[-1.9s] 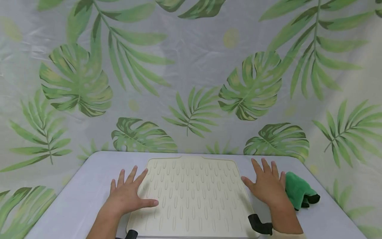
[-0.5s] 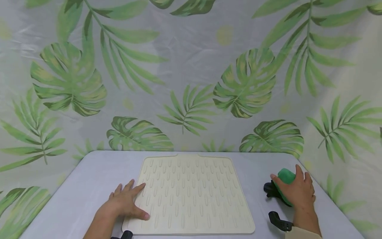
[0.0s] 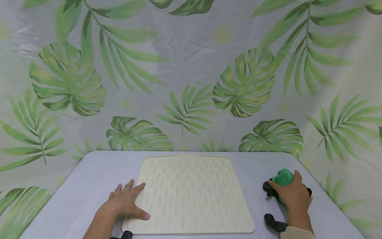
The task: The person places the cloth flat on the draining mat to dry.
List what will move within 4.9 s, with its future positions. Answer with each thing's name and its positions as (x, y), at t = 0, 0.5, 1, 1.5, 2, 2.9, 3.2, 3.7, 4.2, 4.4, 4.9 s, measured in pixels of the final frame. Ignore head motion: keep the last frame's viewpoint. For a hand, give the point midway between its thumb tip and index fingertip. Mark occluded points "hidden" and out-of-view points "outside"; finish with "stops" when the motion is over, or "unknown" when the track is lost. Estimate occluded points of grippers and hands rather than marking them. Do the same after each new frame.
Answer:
green cloth with black trim: (285, 184) (280, 179) (282, 175) (284, 169) (280, 166) (273, 163) (273, 162) (265, 161) (260, 161) (259, 161) (253, 159)
right hand: (285, 174) (284, 173) (288, 169) (290, 162) (286, 158) (278, 155) (277, 155) (269, 154) (265, 153) (264, 152) (258, 151)

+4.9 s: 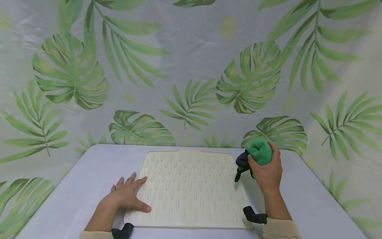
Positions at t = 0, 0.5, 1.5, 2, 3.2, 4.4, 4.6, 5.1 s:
green cloth with black trim: (257, 156) (250, 155) (230, 158) (220, 163) (208, 168) (195, 180) stops
right hand: (261, 148) (254, 148) (233, 151) (223, 156) (213, 162) (196, 176) stops

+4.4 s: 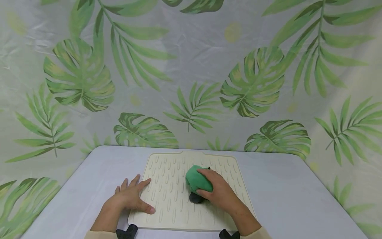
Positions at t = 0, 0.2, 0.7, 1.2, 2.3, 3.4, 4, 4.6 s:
right hand: (200, 179) (199, 180) (198, 181) (199, 179) (216, 174) (207, 178) (206, 181) (207, 182)

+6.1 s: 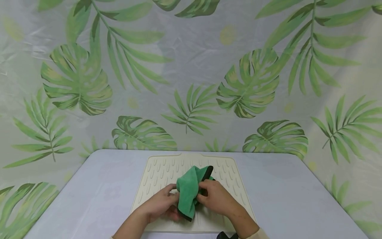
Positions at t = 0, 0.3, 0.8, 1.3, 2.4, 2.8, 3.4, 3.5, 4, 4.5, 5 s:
left hand: (186, 189) (181, 188) (173, 182) (170, 177) (170, 181) (162, 174) (163, 173) (162, 174) (159, 174) (165, 172) (161, 172)
right hand: (198, 194) (198, 195) (201, 189) (204, 188) (209, 177) (216, 172) (215, 171) (215, 172) (216, 176) (216, 180) (220, 177)

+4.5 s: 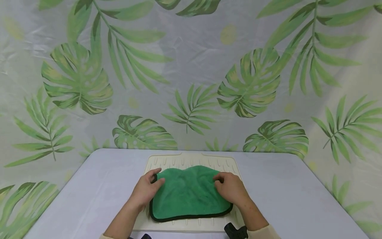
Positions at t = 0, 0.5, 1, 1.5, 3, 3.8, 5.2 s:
right hand: (217, 180) (220, 177) (218, 173) (218, 174) (221, 170) (217, 172) (223, 170)

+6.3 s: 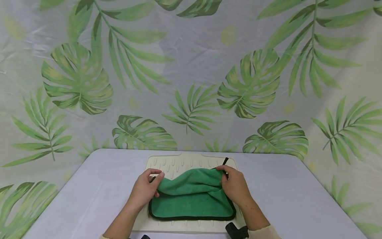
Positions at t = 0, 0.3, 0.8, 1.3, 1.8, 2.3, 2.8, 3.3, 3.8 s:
left hand: (167, 172) (164, 176) (164, 175) (159, 168) (167, 169) (167, 177) (162, 182) (159, 184) (160, 177)
right hand: (221, 171) (221, 170) (224, 174) (222, 170) (222, 168) (223, 174) (224, 181) (226, 188) (221, 183)

